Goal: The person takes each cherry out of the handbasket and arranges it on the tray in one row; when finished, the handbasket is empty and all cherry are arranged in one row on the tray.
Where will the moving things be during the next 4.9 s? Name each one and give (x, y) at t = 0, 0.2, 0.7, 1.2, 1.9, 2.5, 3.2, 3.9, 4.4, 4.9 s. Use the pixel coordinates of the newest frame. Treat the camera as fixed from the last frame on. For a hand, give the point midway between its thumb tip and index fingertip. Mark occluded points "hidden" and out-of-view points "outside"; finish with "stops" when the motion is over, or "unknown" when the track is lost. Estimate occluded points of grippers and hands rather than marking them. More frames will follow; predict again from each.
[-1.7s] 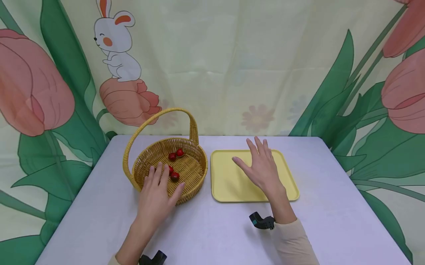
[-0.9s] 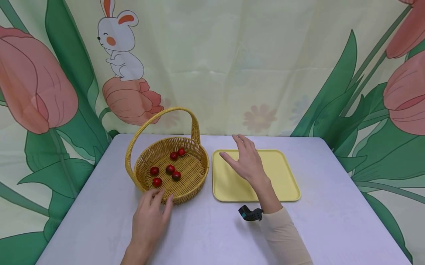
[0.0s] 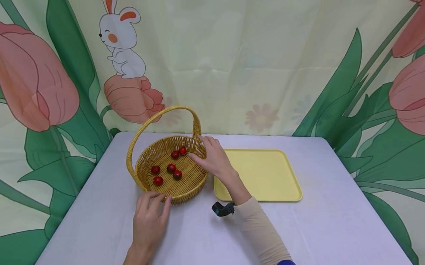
red cherry: (177, 174) (177, 174) (177, 174) (176, 174) (174, 174) (171, 168) (193, 153) (222, 151) (221, 160) (220, 164)
right hand: (195, 146) (186, 150) (174, 157) (173, 168) (173, 179) (171, 171) (193, 156) (223, 153) (222, 162) (220, 166)

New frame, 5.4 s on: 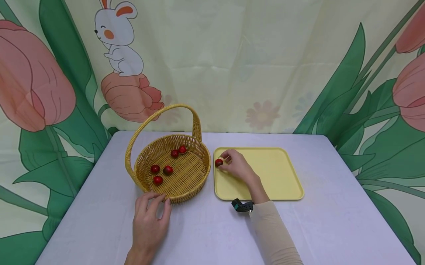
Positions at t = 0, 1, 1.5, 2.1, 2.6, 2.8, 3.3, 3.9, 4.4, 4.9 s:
red cherry: (167, 170) (167, 170) (167, 170) (167, 170) (167, 170) (167, 170) (169, 172) (169, 175) (169, 169) (179, 163)
right hand: (222, 163) (211, 146) (187, 150) (172, 159) (168, 165) (168, 170) (170, 174) (168, 179) (169, 172) (181, 165)

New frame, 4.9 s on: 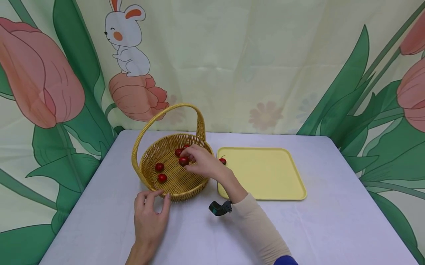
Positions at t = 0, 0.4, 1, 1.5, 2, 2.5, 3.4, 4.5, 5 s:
red cherry: (183, 161) (200, 157) (223, 156) (230, 158) (232, 161) stops
right hand: (185, 164) (201, 160) (225, 158) (232, 159) (234, 163) (234, 163) (233, 151) (185, 156) (170, 163)

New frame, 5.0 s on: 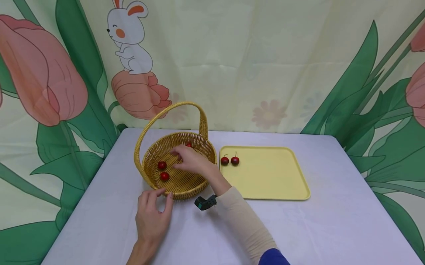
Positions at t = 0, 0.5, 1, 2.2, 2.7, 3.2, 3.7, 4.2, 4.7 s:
red cherry: (165, 177) (165, 177) (164, 176) (174, 170) (185, 162) (202, 157) (221, 154) (235, 153) (243, 155)
right hand: (172, 161) (165, 170) (165, 177) (173, 172) (185, 164) (201, 160) (222, 156) (236, 155) (245, 156)

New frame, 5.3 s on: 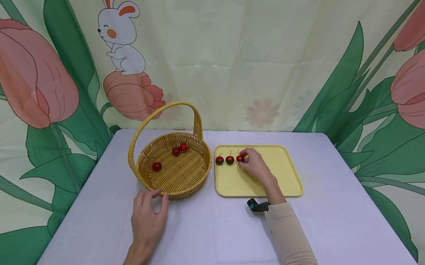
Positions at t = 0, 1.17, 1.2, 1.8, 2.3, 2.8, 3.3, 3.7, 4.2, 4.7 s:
red cherry: (157, 166) (157, 166) (157, 166) (157, 166) (157, 166) (157, 166) (157, 169) (158, 170) (161, 166) (173, 159)
right hand: (242, 160) (232, 149) (231, 148) (191, 148) (168, 158) (159, 164) (156, 172) (157, 173) (161, 168) (175, 161)

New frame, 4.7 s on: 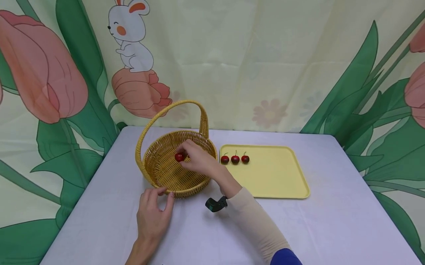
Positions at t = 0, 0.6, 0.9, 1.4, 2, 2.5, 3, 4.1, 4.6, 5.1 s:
red cherry: (179, 157) (205, 152) (219, 150) (239, 151) (253, 154) (256, 159) (256, 159) (256, 160) hidden hidden
right hand: (180, 159) (207, 154) (221, 153) (241, 154) (255, 156) (259, 160) (259, 161) (260, 153) (245, 145) (220, 141)

